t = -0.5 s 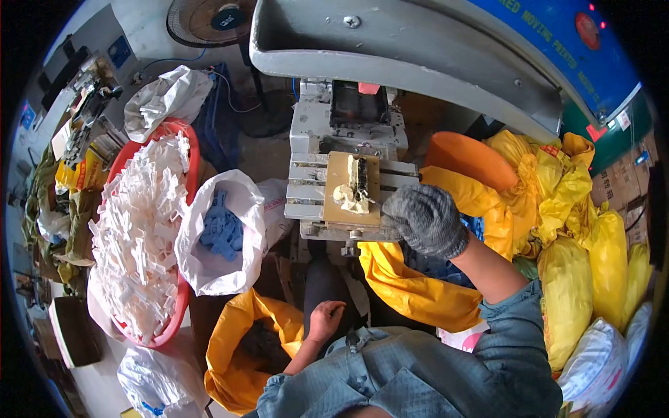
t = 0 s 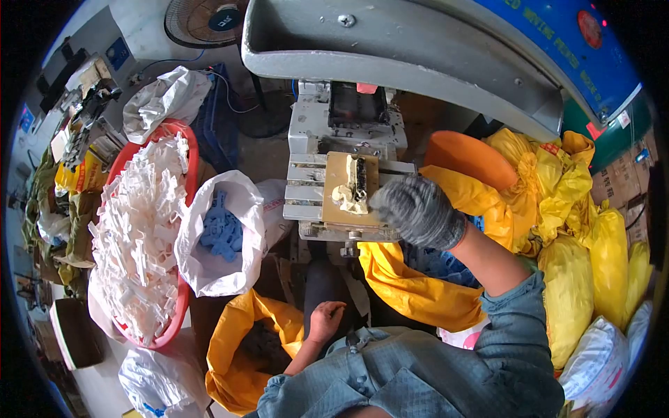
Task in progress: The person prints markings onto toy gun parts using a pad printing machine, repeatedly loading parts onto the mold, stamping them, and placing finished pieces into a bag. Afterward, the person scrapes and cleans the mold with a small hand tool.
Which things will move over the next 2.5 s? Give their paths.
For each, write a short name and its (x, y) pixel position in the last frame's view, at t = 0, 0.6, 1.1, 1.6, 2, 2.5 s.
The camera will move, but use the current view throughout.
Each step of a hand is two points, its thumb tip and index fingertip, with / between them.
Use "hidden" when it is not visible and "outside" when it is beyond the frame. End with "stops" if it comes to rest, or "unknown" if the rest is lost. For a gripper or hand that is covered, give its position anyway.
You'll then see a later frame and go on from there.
small thin metal scraping tool: (369, 201) (377, 183) (371, 203) (366, 199) (375, 190) (367, 191)
right hand: (386, 213)/(375, 202) (403, 206)/(393, 193) (383, 210)/(378, 195) (385, 211)/(378, 198) (387, 196)/(388, 183) (379, 195)/(378, 185)

